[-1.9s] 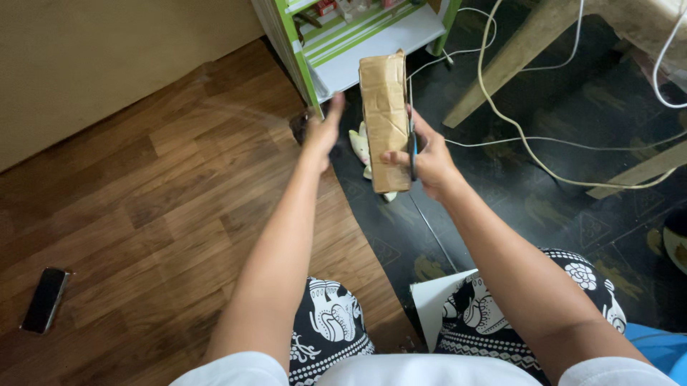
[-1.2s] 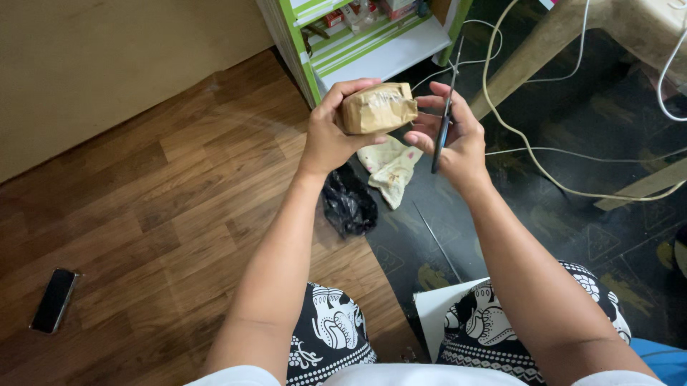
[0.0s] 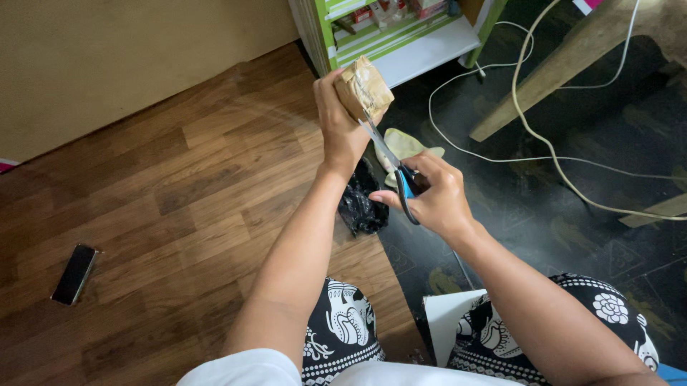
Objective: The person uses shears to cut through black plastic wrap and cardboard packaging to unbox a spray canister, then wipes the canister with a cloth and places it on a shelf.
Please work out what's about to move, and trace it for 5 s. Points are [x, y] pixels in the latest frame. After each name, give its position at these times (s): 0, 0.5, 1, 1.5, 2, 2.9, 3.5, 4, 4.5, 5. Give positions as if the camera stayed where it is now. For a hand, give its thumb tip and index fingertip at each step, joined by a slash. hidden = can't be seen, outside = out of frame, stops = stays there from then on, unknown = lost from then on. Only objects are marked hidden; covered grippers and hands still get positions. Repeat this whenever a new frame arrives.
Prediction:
brown cardboard box: [363, 91] [359, 89] [358, 90] [382, 103] [395, 105] [426, 150] [408, 140] [417, 118] [442, 123] [427, 163]
blue and black scissors: [398, 172] [402, 173] [409, 169] [418, 161] [453, 127] [474, 127] [441, 140] [452, 126] [479, 130] [452, 142]
left hand: [387, 103]/[344, 70] [378, 101]/[340, 68] [373, 98]/[340, 65] [390, 119]/[368, 82] [420, 134]/[382, 90] [424, 107]/[427, 112] [363, 89]/[382, 93] [394, 111]/[394, 97] [402, 105]/[414, 99] [381, 126]/[362, 52]
right hand: [375, 197]/[401, 167] [377, 192]/[397, 180] [390, 178]/[403, 199] [399, 168]/[410, 187] [418, 141]/[433, 131] [443, 154]/[446, 110] [414, 168]/[423, 117] [418, 148]/[449, 108] [445, 149]/[455, 98] [440, 145]/[420, 128]

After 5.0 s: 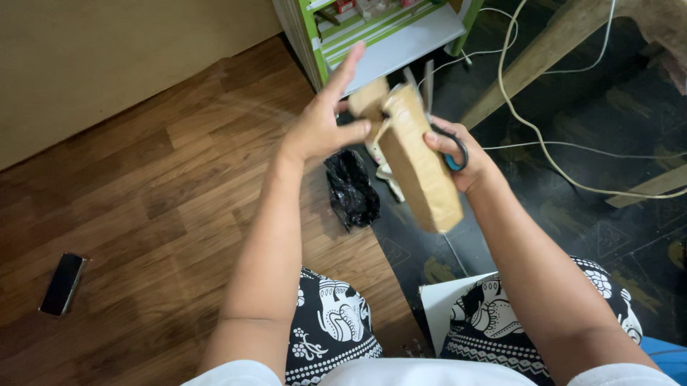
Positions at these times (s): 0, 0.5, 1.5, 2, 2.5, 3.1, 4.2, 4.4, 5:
brown cardboard box: [416, 155] [426, 183] [452, 99] [337, 77] [318, 67] [306, 71] [317, 72] [321, 77] [354, 77]
blue and black scissors: [440, 134] [433, 142] [491, 101] [430, 125] [395, 171] [391, 170] [389, 171] [391, 170] [392, 161]
left hand: [369, 120]/[347, 44] [380, 159]/[399, 127] [388, 107]/[429, 113] [358, 82]/[347, 85] [298, 70]/[298, 53] [288, 72]/[288, 63] [297, 73]/[305, 67] [306, 77]/[318, 72] [336, 83]/[341, 77]
right hand: [428, 137]/[408, 120] [424, 142]/[407, 143] [475, 97]/[466, 76] [416, 147]/[423, 115] [398, 181]/[389, 185] [394, 171]/[385, 186] [394, 166]/[384, 193] [388, 168]/[384, 190] [385, 163]/[383, 176]

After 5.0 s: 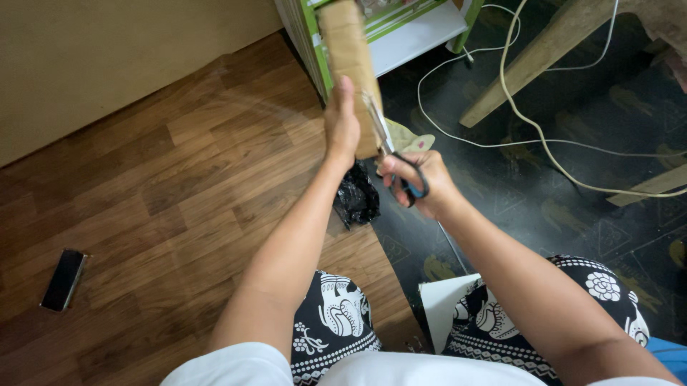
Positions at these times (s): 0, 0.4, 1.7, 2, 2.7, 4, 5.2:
brown cardboard box: [354, 75] [365, 80] [368, 83] [376, 85] [376, 87] [415, 138] [450, 118]
blue and black scissors: [393, 159] [402, 157] [407, 155] [408, 155] [442, 146] [459, 130] [491, 126]
black and yellow spray canister: hidden hidden hidden hidden hidden [411, 149] [442, 121]
left hand: [336, 81]/[342, 75] [350, 84]/[357, 77] [351, 87]/[361, 86] [362, 89]/[372, 83] [360, 87]/[368, 76] [381, 126]/[394, 124] [433, 168]/[413, 153]
right hand: [386, 161]/[384, 174] [392, 153]/[389, 161] [417, 141]/[397, 170] [408, 150]/[398, 170] [434, 163]/[441, 167] [435, 130]/[424, 120] [474, 119]/[457, 105]

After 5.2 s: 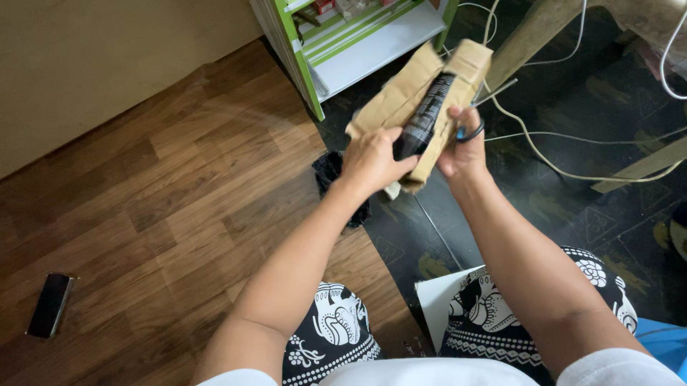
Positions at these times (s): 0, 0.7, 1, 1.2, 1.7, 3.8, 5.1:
brown cardboard box: [429, 113] [430, 143] [401, 156] [387, 162] stops
blue and black scissors: [473, 118] [460, 139] [422, 153] [420, 142] [405, 118] hidden outside
black and yellow spray canister: [424, 116] [358, 97] [341, 97] [341, 103] [356, 110] [387, 86] [367, 118]
pale yellow cloth: [393, 190] [393, 190] [393, 190] [393, 190] [393, 190] [393, 190] [385, 65]
left hand: [418, 163]/[397, 149] [311, 94]/[320, 111] [300, 99]/[316, 109] [302, 98]/[323, 111] [367, 123]/[349, 105] [409, 91]/[390, 79] [343, 99]/[368, 114]
right hand: [456, 112]/[439, 98] [444, 121]/[452, 126] [399, 148]/[420, 141] [395, 142]/[416, 132] [389, 112]/[388, 106] [481, 16]/[491, 12] [390, 71]/[385, 63]

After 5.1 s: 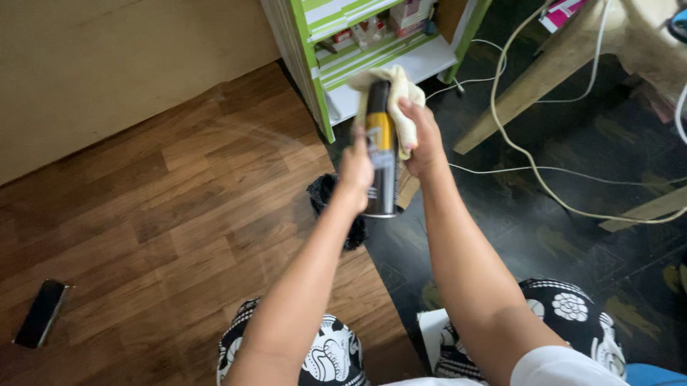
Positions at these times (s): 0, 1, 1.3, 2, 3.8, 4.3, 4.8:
black and yellow spray canister: [379, 148] [365, 103] [372, 24] outside hidden outside outside
pale yellow cloth: [400, 102] [408, 122] [429, 25] outside outside outside outside
left hand: [357, 129]/[380, 144] [387, 115]/[361, 94] [390, 50]/[366, 13] outside unknown
right hand: [404, 107]/[398, 97] [409, 110]/[391, 112] [418, 54]/[398, 56] outside outside outside outside

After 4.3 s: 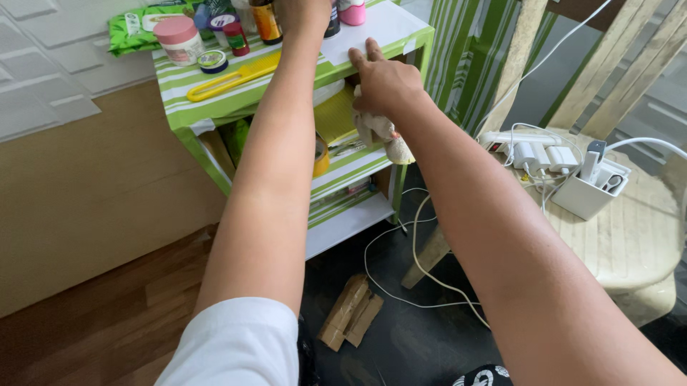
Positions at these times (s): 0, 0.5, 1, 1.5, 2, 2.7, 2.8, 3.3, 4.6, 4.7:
blue and black scissors: [499, 236] [499, 236] [499, 236] [499, 236] [499, 236] [499, 236] [499, 236] [510, 234] [346, 157] [352, 161]
black and yellow spray canister: [331, 17] [317, 37] hidden hidden hidden hidden hidden hidden hidden hidden
pale yellow cloth: [382, 131] [377, 137] [365, 116] [408, 185] [401, 182] [420, 176] [480, 160] [564, 186] [436, 227] [436, 228]
left hand: outside/[320, 2] [265, 39]/[262, 45] [238, 213]/[180, 206] [286, 250]/[272, 245] [273, 247]/[263, 238] [409, 229]/[392, 228] [493, 225]/[464, 215] [505, 213]/[489, 200] [347, 161]/[328, 148] [346, 165]/[331, 149]
right hand: [363, 111]/[353, 48] [359, 115]/[345, 48] [368, 127]/[387, 101] [404, 145]/[425, 136] [407, 145]/[421, 141] [456, 155]/[450, 152] [527, 138]/[521, 137] [618, 164]/[611, 158] [450, 210]/[462, 192] [448, 210]/[460, 193]

